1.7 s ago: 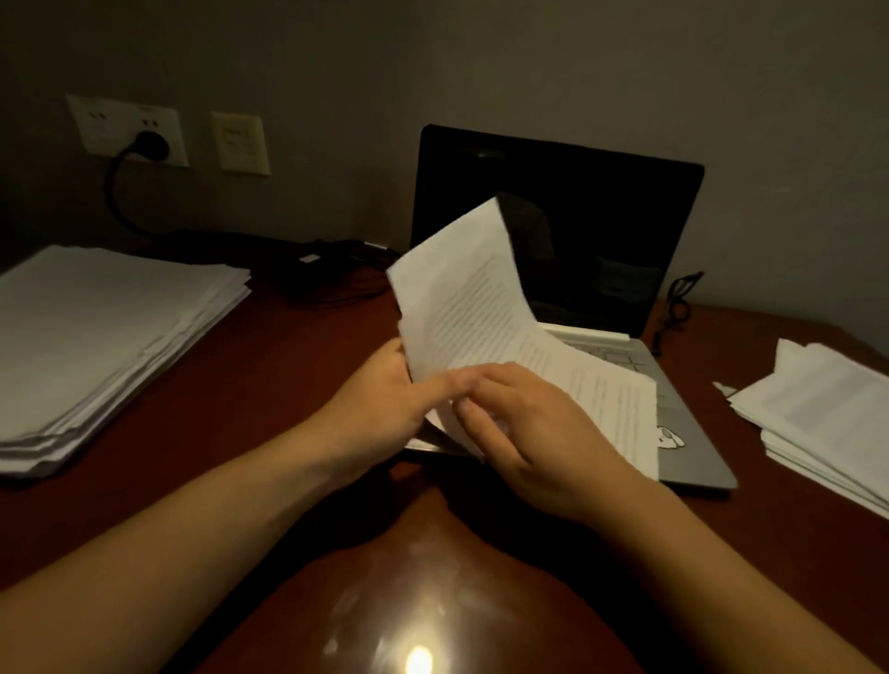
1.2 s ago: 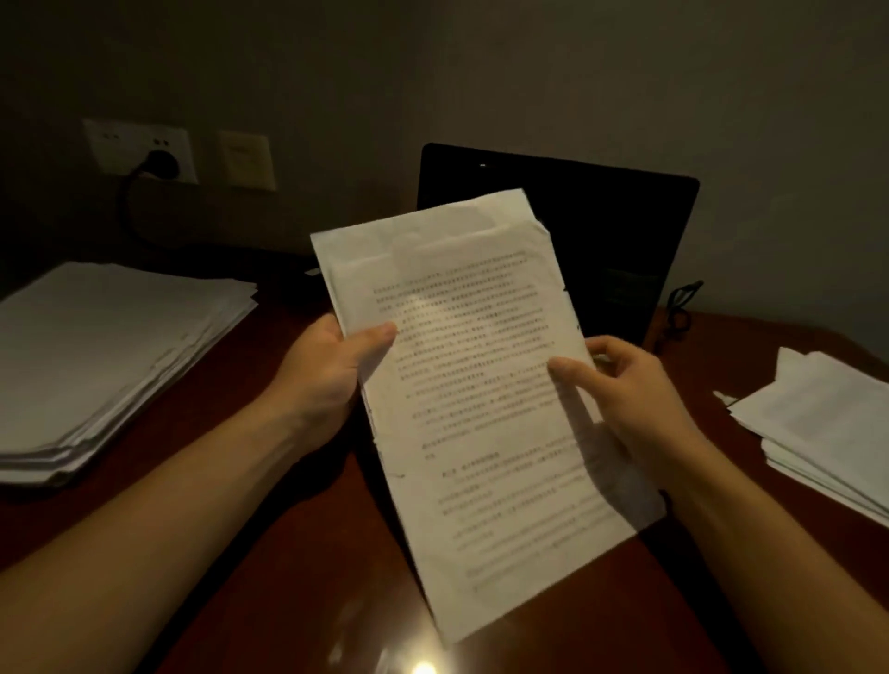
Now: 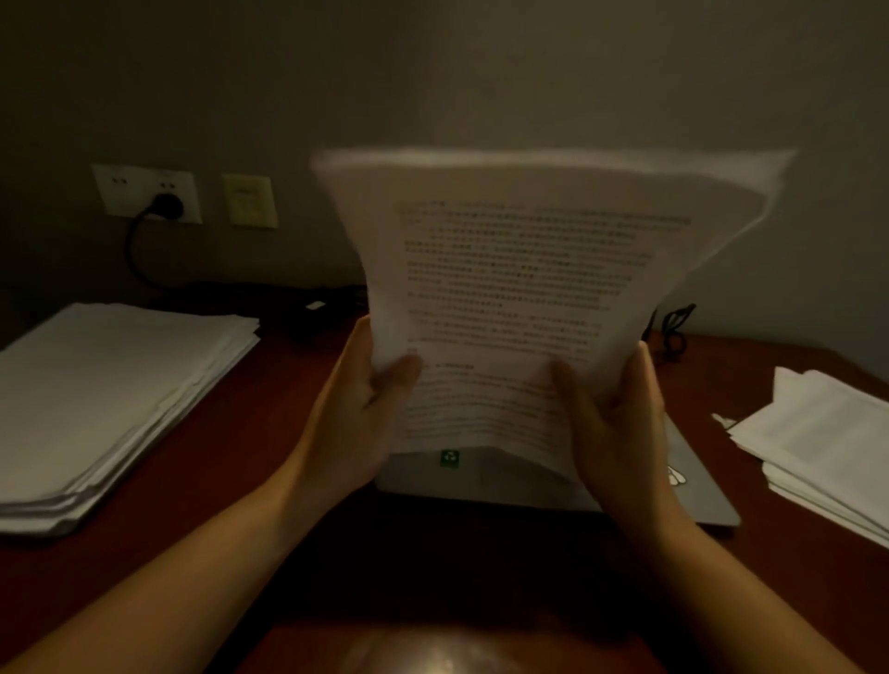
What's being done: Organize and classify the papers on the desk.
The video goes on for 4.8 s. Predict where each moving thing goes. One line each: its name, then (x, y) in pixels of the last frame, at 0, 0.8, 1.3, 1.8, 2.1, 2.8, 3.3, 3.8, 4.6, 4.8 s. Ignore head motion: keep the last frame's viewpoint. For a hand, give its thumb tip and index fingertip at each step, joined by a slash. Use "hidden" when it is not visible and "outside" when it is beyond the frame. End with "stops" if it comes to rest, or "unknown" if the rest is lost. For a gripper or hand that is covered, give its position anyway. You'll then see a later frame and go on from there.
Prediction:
bundle of printed text pages with a ragged edge: (507, 306) (461, 341) (224, 351) (75, 395) (90, 392) stops
bundle of sheets with dense gray tables: (833, 442) (833, 442) (833, 442) (833, 442) (833, 442) (833, 442) (833, 442) (874, 461) (885, 492) outside
left hand: (413, 355)/(417, 310) (372, 343)/(381, 320) (114, 360)/(138, 337) outside outside (520, 385)/(519, 375) (755, 449)/(754, 435) (863, 387)/(804, 409) (826, 447)/(826, 453) (843, 434)/(826, 440)
right hand: (562, 361)/(588, 327) (537, 357)/(523, 340) (313, 354)/(313, 376) (158, 405)/(176, 402) (147, 396)/(159, 394) (610, 415)/(606, 418) (845, 460)/(858, 456) (796, 471)/(815, 437) (824, 455)/(819, 431) (841, 472)/(826, 443)

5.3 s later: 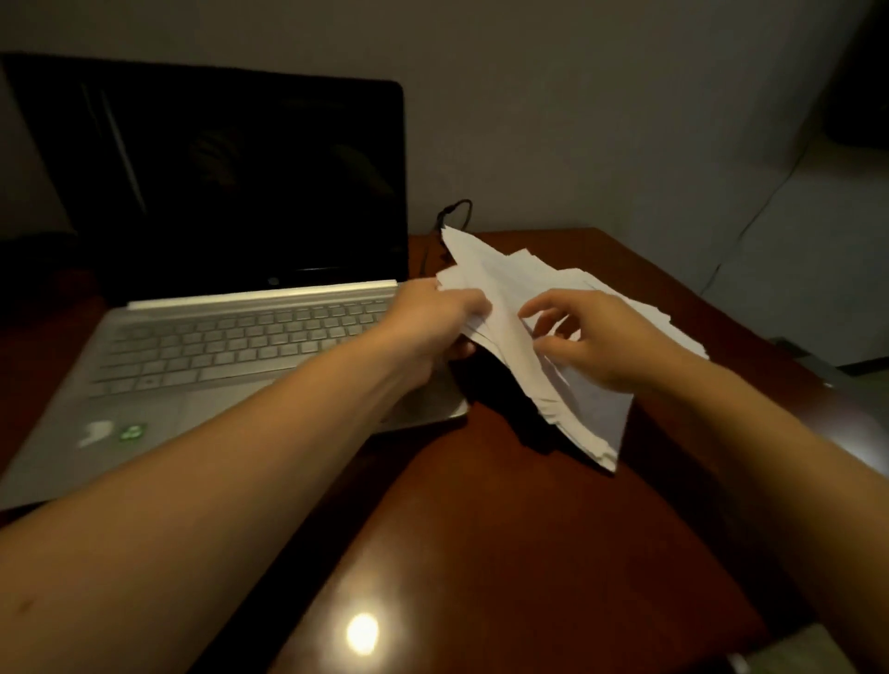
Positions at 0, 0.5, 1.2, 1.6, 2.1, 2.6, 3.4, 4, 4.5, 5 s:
bundle of sheets with dense gray tables: (576, 341) (288, 340) (271, 358) (249, 351) (313, 344) (279, 353) (264, 343) (325, 340) (276, 351) (302, 349)
left hand: (493, 306)/(484, 300) (60, 315)/(33, 287) (37, 395)/(5, 429) outside (44, 375)/(48, 386) (10, 358)/(20, 379) outside/(33, 380) (58, 407)/(34, 436) outside (14, 369)/(48, 389)
right hand: (534, 338)/(514, 314) (129, 441)/(153, 374) (161, 404)/(171, 359) (14, 454)/(64, 347) (191, 367)/(163, 343) (149, 394)/(106, 361) (117, 419)/(87, 350) (175, 389)/(192, 381) (102, 423)/(124, 392) (156, 358)/(139, 323)

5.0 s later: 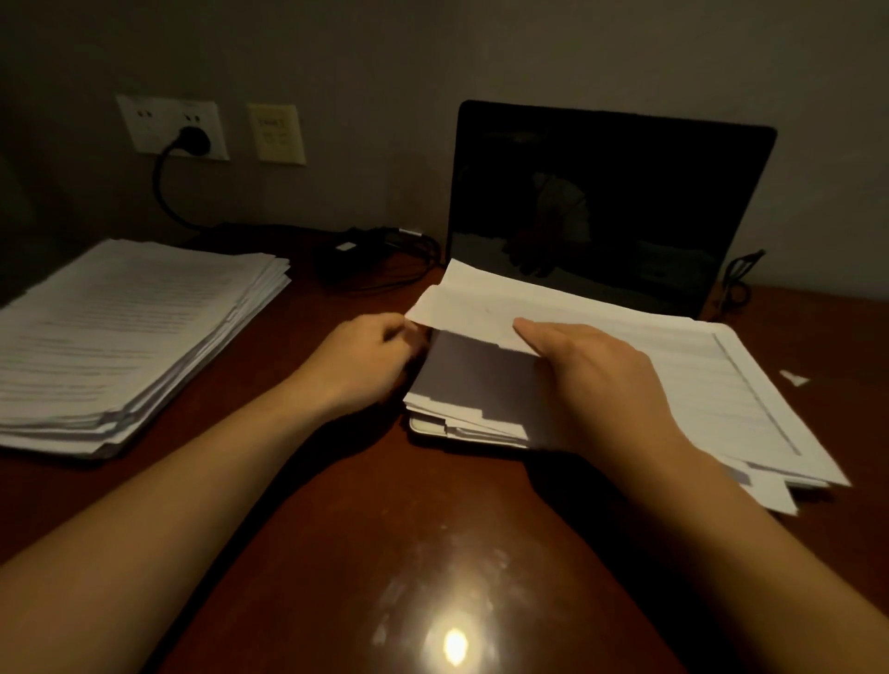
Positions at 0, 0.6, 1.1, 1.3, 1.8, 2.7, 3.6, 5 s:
bundle of sheets with dense gray tables: (618, 368) (621, 369) (591, 368) (590, 375) (605, 375) (516, 348) (589, 207) (570, 204)
left hand: (421, 329)/(428, 349) (432, 362)/(407, 385) (388, 291)/(391, 312) (384, 289)/(393, 314) (503, 348)/(504, 336) (433, 317)/(443, 306) (456, 261)/(433, 200) (425, 230)/(440, 216)
right hand: (537, 347)/(516, 315) (541, 348)/(512, 325) (508, 378)/(491, 364) (458, 395)/(472, 354) (491, 362)/(479, 386) (604, 304)/(600, 306) (668, 254)/(699, 218) (692, 244)/(687, 227)

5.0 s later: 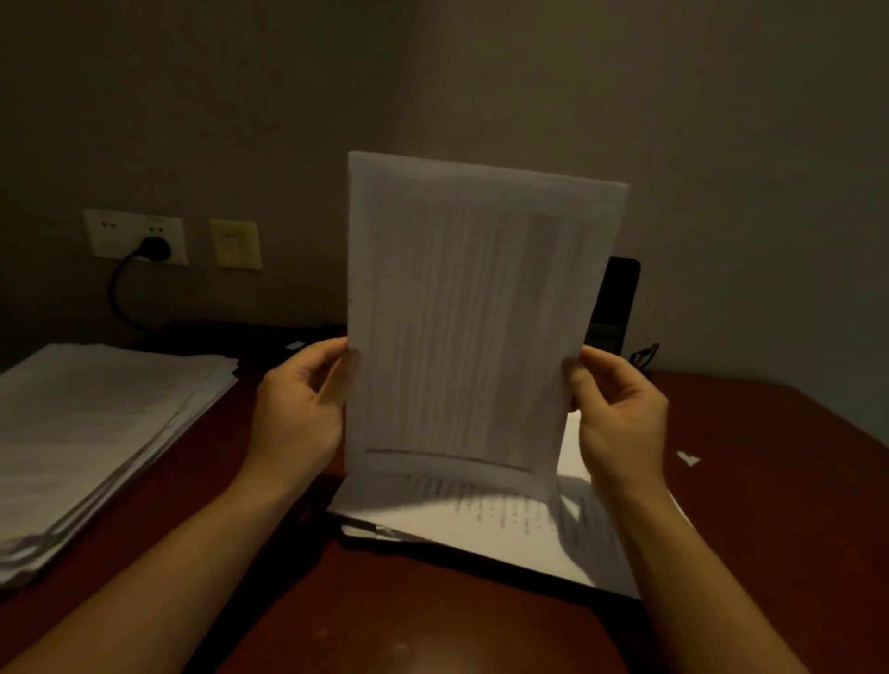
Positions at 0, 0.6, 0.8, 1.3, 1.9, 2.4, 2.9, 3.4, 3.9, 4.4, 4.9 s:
bundle of sheets with dense gray tables: (469, 333) (300, 399) (195, 407) (22, 447) (53, 444) stops
bundle of text pages with bold headings: (507, 514) (507, 514) (507, 514) (507, 514) (507, 514) (507, 514) (482, 485) (476, 487) (486, 478) (502, 478) (483, 475)
left hand: (356, 352)/(369, 338) (197, 391)/(208, 378) (96, 384)/(112, 374) outside (67, 371)/(80, 367) (395, 433)/(365, 440) (381, 460)/(345, 476) (369, 424)/(353, 440) (364, 388)/(368, 448) (377, 456)/(360, 466) (360, 411)/(356, 446)
right hand: (571, 360)/(567, 345) (411, 395)/(409, 389) (315, 403)/(318, 396) (137, 431)/(158, 420) (224, 422)/(234, 415) (425, 474)/(428, 456) (377, 534)/(385, 452) (381, 524)/(377, 449) (420, 468)/(408, 427) (436, 466)/(432, 465) (394, 511)/(391, 448)

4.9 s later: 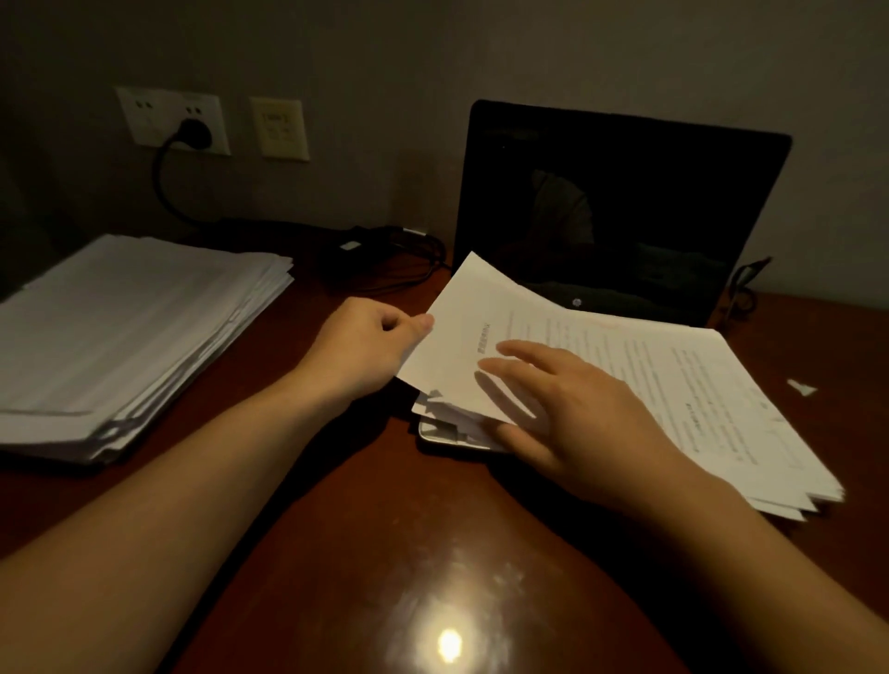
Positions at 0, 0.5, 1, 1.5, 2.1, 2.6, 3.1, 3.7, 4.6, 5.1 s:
bundle of text pages with bold headings: (611, 382) (632, 383) (632, 382) (622, 377) (609, 379) (553, 316) (548, 355) (527, 354) (591, 163) (577, 205)
left hand: (434, 311)/(428, 350) (443, 299)/(432, 358) (449, 356)/(443, 378) (446, 351)/(437, 375) (437, 298)/(446, 335) (456, 303)/(471, 305) (453, 286)/(468, 282) (449, 320)/(461, 288) (452, 281)/(446, 217) (451, 281)/(465, 242)
right hand: (479, 419)/(472, 353) (558, 359)/(534, 332) (531, 420)/(506, 393) (539, 420)/(526, 406) (494, 412)/(490, 337) (582, 316)/(564, 317) (660, 271)/(608, 290) (605, 314)/(596, 298) (642, 284)/(677, 247) (639, 294)/(665, 257)

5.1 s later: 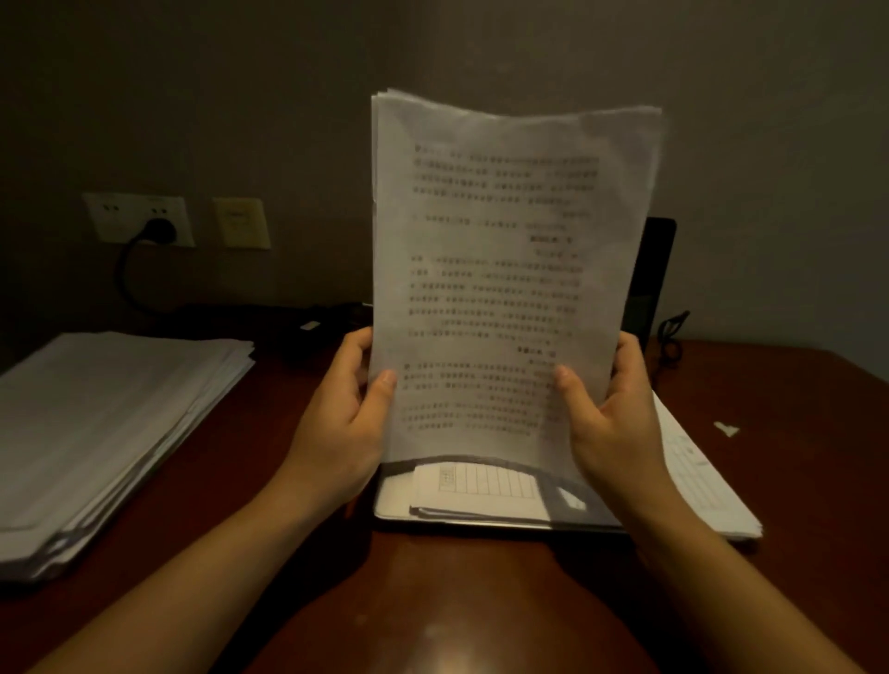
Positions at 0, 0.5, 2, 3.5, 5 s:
bundle of text pages with bold headings: (500, 292) (491, 292) (328, 392) (66, 436) (66, 436)
stack of printed grid forms: (563, 489) (563, 489) (563, 489) (563, 489) (539, 459)
left hand: (393, 367)/(402, 333) (376, 352)/(391, 328) (204, 371)/(219, 370) (369, 405)/(357, 406) (393, 393)/(397, 425)
right hand: (558, 367)/(575, 334) (563, 365)/(567, 335) (415, 398)/(403, 386) (411, 425)/(410, 429) (437, 488)/(444, 444)

